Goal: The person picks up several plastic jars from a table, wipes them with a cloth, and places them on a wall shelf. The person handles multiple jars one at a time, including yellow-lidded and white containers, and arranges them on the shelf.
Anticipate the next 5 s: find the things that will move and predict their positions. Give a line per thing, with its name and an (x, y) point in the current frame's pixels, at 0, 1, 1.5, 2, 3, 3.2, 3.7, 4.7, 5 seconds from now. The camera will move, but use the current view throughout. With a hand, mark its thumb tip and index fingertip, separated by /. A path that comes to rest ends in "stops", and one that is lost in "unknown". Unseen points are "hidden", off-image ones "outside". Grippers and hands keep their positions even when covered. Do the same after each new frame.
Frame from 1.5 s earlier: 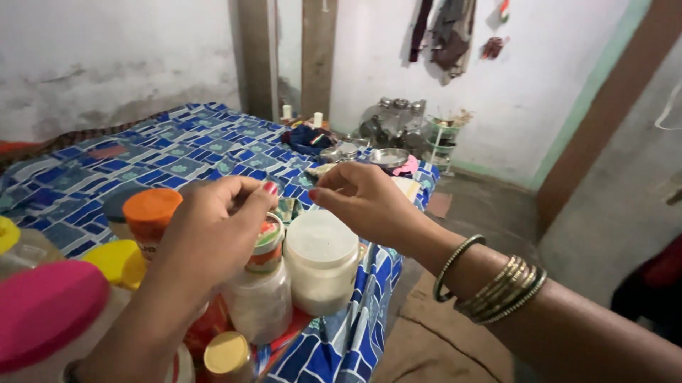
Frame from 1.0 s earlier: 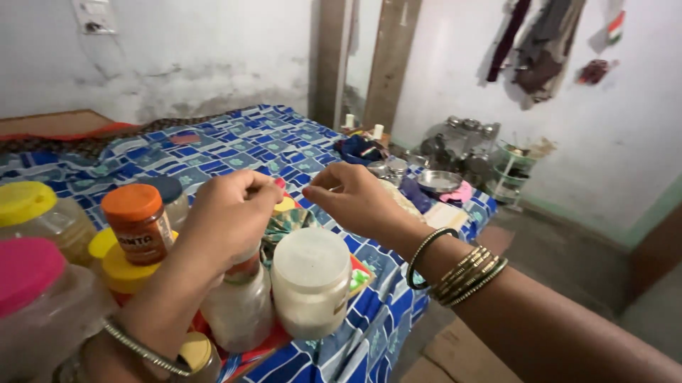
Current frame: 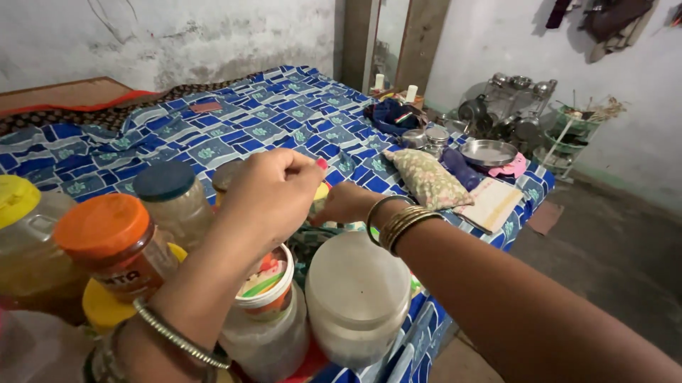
green checkered cloth: (311, 240) (353, 199) (410, 203) (464, 325) (379, 328) (372, 328) (372, 341) (384, 343) (376, 334)
translucent white plastic jar: (357, 311) (357, 311) (357, 311) (357, 311) hidden hidden (369, 322) (366, 278) (367, 275)
white round jar lid: (359, 277) (359, 277) (359, 277) (359, 277) hidden hidden (353, 267) (351, 244) (355, 242)
left hand: (321, 167)/(319, 173) (325, 162)/(319, 172) (358, 109)/(311, 101) (400, 143)/(371, 146) (395, 289)/(374, 268) (382, 272)/(363, 263) (368, 325)/(343, 290) (362, 277)/(306, 263) (349, 260)/(308, 252)
right hand: (315, 226)/(335, 219) (345, 141)/(347, 152) (404, 59)/(384, 85) (410, 169)/(391, 165) (367, 325)/(380, 238) (362, 336)/(376, 247) (377, 333)/(372, 247) (373, 244)/(376, 219) (370, 240)/(379, 215)

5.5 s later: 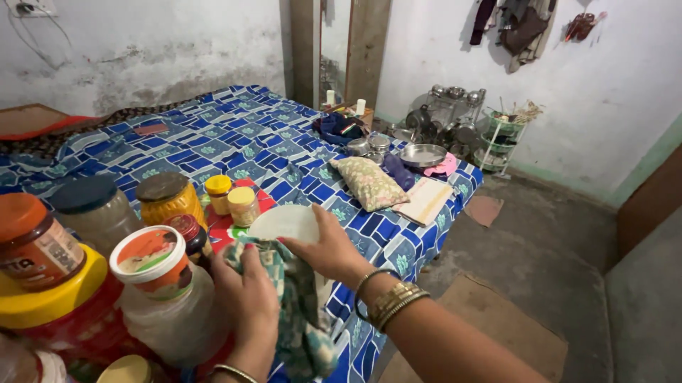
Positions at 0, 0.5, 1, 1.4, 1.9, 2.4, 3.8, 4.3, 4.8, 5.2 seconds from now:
green checkered cloth: (296, 298) (318, 291) (352, 311) (352, 320) (351, 326) (351, 331) (347, 329) (346, 332) (350, 335) (349, 344)
translucent white plastic jar: (293, 255) (292, 259) (291, 275) (300, 281) (305, 278) (306, 282) (296, 277) (296, 278) (302, 285) (302, 291)
white round jar lid: (285, 228) (290, 214) (298, 233) (297, 236) (296, 235) (297, 238) (292, 233) (288, 234) (295, 232) (290, 236)
left hand: (246, 248)/(232, 245) (277, 212)/(279, 226) (321, 253)/(303, 201) (317, 271)/(309, 208) (326, 243)/(288, 197) (327, 239)/(278, 217) (324, 252)/(286, 202) (318, 258)/(291, 197) (331, 240)/(272, 208) (323, 250)/(288, 200)
right hand: (281, 241)/(316, 205) (329, 238)/(307, 215) (314, 263)/(333, 218) (298, 296)/(320, 226) (295, 293)/(322, 229) (296, 296)/(319, 234) (296, 294)/(331, 231) (295, 290)/(327, 230) (299, 289)/(327, 234) (298, 292)/(330, 244)

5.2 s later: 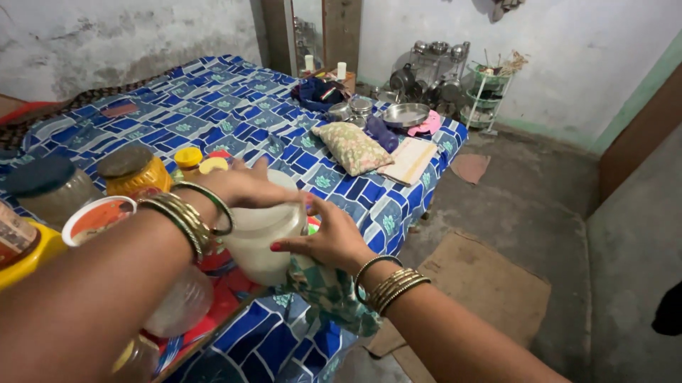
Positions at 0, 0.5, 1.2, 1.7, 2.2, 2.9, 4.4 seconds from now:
green checkered cloth: (330, 296) (332, 292) (329, 286) (313, 267) (310, 261) (277, 277) (256, 242)
translucent white plastic jar: (266, 243) (265, 237) (255, 228) (206, 232) stops
white round jar lid: (266, 198) (271, 192) (266, 194) (271, 163) (285, 150) (258, 145) (277, 180)
left hand: (299, 208)/(262, 162) (305, 195)/(242, 161) (285, 224)/(266, 157) (300, 143)/(235, 135) (296, 211)/(261, 186) (263, 151)/(254, 141) (199, 140)/(196, 156)
right hand: (275, 250)/(307, 202) (279, 245)/(296, 198) (280, 242)/(301, 189) (314, 155)/(286, 164) (317, 143)/(308, 158) (275, 159)/(260, 159) (294, 140)/(250, 169)

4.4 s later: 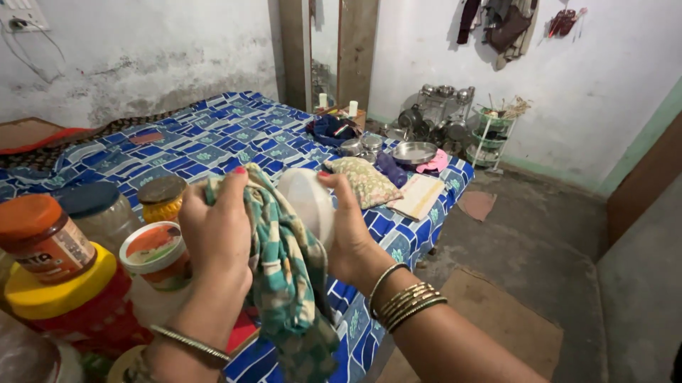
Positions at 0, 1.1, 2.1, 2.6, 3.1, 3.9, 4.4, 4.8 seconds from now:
green checkered cloth: (286, 266) (275, 308) (250, 289) (250, 284) (251, 283) (301, 260) stops
translucent white plastic jar: (272, 254) (272, 254) (272, 254) (272, 254) (274, 233) (313, 231) (333, 226) (379, 171)
white round jar lid: (306, 210) (297, 209) (277, 220) (274, 218) (287, 226) (300, 225) (301, 204) (314, 163)
left hand: (243, 172)/(237, 186) (291, 255)/(290, 228) (251, 229)/(232, 211) (246, 219)/(236, 210) (257, 203)/(248, 193) (322, 251)/(289, 190) (324, 223)/(288, 178) (338, 178)/(308, 150)
right hand: (324, 175)/(281, 198) (312, 176)/(281, 192) (261, 245)/(282, 189) (248, 251)/(276, 188) (284, 271)/(330, 187) (297, 290)/(313, 228) (357, 239)/(336, 244) (399, 189)/(353, 191)

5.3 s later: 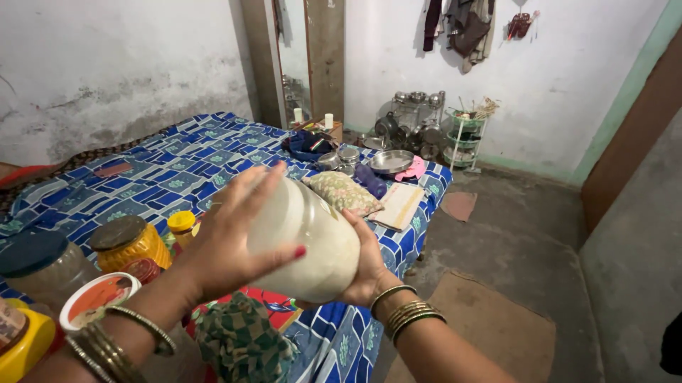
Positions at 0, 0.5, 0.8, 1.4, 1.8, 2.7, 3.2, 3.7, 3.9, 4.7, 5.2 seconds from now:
translucent white plastic jar: (307, 245) (303, 230) (303, 226) (326, 235) (316, 232) (312, 199) (339, 205) (403, 218) (417, 234) hidden hidden
white round jar lid: (271, 215) (251, 229) (249, 205) (285, 213) (268, 202) (268, 144) (312, 145) (390, 138) (410, 142) hidden hidden
left hand: (295, 254)/(275, 168) (251, 166)/(281, 209) (274, 179)/(273, 187) (304, 260)/(271, 164) (302, 195)/(276, 182) (323, 252)/(270, 192) (364, 262)/(296, 193) (434, 303)/(354, 193) (444, 335)/(367, 191) unknown
right hand: (348, 209)/(299, 224) (354, 205)/(326, 208) (352, 193)/(316, 201) (375, 204)/(329, 218) (372, 199)/(330, 206) (385, 179)/(320, 180) (412, 193)/(366, 189) (515, 213)/(455, 190) (558, 229)/(475, 203) unknown

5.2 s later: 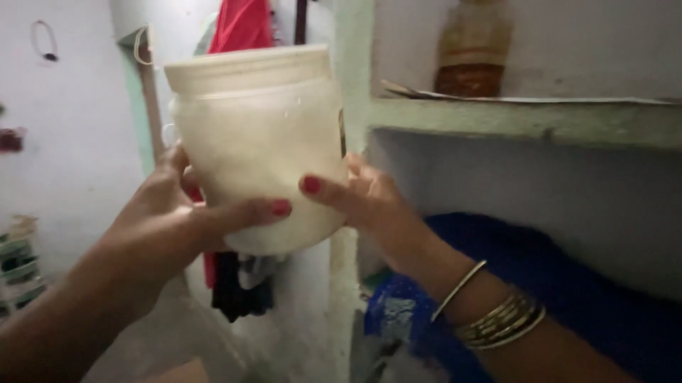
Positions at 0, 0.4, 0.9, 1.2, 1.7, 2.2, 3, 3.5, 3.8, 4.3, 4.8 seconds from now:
translucent white plastic jar: (263, 160) (483, 11) outside outside outside (649, 21) (646, 36) (652, 23) (633, 38) stops
white round jar lid: (248, 69) outside outside outside outside outside outside outside outside stops
left hand: (276, 213)/(224, 152) (452, 57)/(383, 30) outside/(536, 6) outside/(571, 16) (650, 16)/(569, 37) (626, 50)/(554, 36) (586, 100)/(574, 104) (577, 95)/(576, 95) (583, 63)/(580, 57) (541, 21)/(525, 26) (433, 61)/(413, 73)
right hand: (313, 180)/(312, 157) (514, 6)/(454, 28) outside/(593, 13) outside/(617, 36) outside/(630, 39) (615, 35)/(651, 24) (625, 42)/(627, 47) (627, 22)/(629, 25) (621, 29)/(623, 34) outside/(573, 11) (470, 35)/(456, 47)

